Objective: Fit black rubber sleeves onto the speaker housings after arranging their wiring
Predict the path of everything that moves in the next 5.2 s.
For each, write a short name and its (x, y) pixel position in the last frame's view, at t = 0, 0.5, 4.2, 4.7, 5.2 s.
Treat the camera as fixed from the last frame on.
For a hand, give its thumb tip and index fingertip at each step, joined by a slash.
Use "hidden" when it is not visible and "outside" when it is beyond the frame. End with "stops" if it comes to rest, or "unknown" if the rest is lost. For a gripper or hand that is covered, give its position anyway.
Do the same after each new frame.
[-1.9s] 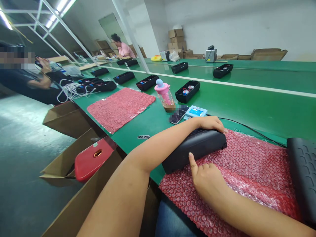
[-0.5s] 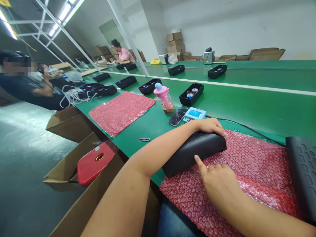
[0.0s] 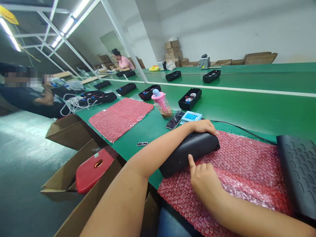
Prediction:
assembled black speaker: (191, 152) (190, 154) (264, 106) stops
black speaker housing with wiring: hidden hidden (205, 166) (204, 174) (209, 174)
left hand: (217, 135)/(213, 138) (217, 136)/(213, 138) (224, 184)/(210, 180) (217, 189)/(213, 186) (215, 185)/(212, 193)
right hand: (200, 171)/(190, 156) (209, 167)/(194, 155) unknown

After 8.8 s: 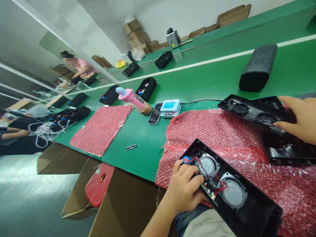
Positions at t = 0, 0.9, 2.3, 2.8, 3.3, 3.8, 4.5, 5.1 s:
black speaker housing with wiring: (227, 186) (230, 168) (223, 156) (222, 156) (221, 151) (224, 151) (228, 149) (228, 148)
black textured speaker cover: (259, 113) (249, 117) stops
left hand: (203, 185)/(202, 182) (204, 179)/(211, 173) (204, 174)/(210, 168) (205, 173)/(210, 167) (210, 171)/(210, 163) (211, 169)/(210, 165) (211, 165)/(210, 162) (211, 166)/(210, 163)
right hand: (272, 117)/(284, 100) (223, 184)/(217, 173) (217, 171)/(213, 170) (218, 169)/(215, 170) (224, 170)/(219, 165) (232, 141)/(228, 128) (229, 129)/(227, 133) (230, 129)/(228, 134)

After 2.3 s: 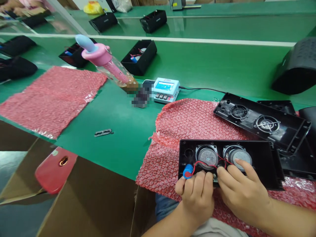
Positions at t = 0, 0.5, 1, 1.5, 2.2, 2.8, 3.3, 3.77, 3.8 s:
black speaker housing with wiring: (229, 164) (228, 163) (227, 157) (231, 158) (237, 156) (236, 155) (233, 160) stops
left hand: (205, 184)/(211, 175) (207, 183)/(211, 173) (212, 180)/(212, 170) (214, 178)/(213, 172) (215, 173)/(214, 170) (214, 174)/(214, 170) (214, 178)/(213, 174) stops
right hand: (222, 182)/(214, 177) (222, 179)/(215, 177) (226, 179)/(221, 172) (248, 150)/(242, 131) (243, 133)/(235, 136) (243, 133)/(235, 136) (245, 139)/(238, 139) (242, 141)/(237, 139) (242, 141)/(237, 139)

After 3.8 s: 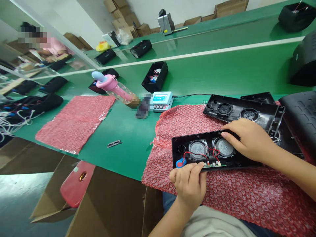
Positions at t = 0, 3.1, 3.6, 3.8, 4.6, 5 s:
black speaker housing with wiring: (217, 151) (200, 177) (192, 186) (192, 184) (210, 174) (220, 138)
black textured speaker cover: (244, 114) hidden (191, 167) (190, 164) (204, 151) (221, 123)
left hand: (202, 168)/(203, 165) (192, 179)/(173, 147) (179, 184)/(173, 147) (179, 183)/(174, 147) (202, 176)/(203, 154) (205, 152)/(207, 124)

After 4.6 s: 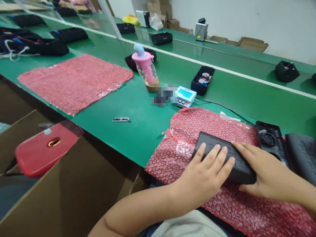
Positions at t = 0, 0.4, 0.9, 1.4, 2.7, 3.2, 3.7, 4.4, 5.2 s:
black speaker housing with wiring: (227, 179) (239, 150) (237, 145) (238, 144) (235, 141) stops
black textured speaker cover: (226, 157) (245, 137) (245, 135) stops
left hand: (221, 178)/(229, 158) (222, 158)/(230, 134) (222, 157)/(228, 133) (222, 155)/(227, 133) (221, 155)/(227, 133) (222, 156)/(227, 133) (221, 157)/(228, 133) (222, 154)/(229, 132) (222, 154)/(227, 133)
right hand: (242, 181)/(233, 144) (245, 150)/(238, 129) (242, 158)/(244, 145) (234, 153)/(232, 145) (217, 154)/(226, 150) (231, 141)/(227, 150) (230, 143)/(228, 150) (229, 148)/(227, 152) (230, 148)/(227, 152)

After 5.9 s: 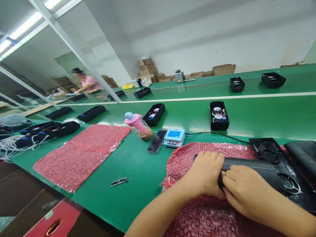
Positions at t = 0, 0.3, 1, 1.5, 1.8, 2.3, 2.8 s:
black speaker housing with wiring: (231, 174) (231, 174) (231, 177) (233, 177) (233, 178) (234, 178) (240, 211)
black textured speaker cover: (236, 161) (236, 161) (234, 160) (235, 160) (235, 160) (236, 162) (238, 188)
left hand: (223, 195)/(223, 164) (223, 197)/(223, 164) (227, 200)/(223, 164) (226, 201)/(225, 162) (226, 201)/(224, 164) (227, 204)/(224, 166) (232, 234)/(228, 192)
right hand: (227, 187)/(226, 191) (228, 189)/(226, 191) (239, 187)/(232, 186) (244, 186)/(234, 183) (244, 189)/(235, 183) (243, 193)/(246, 189) outside/(220, 171)

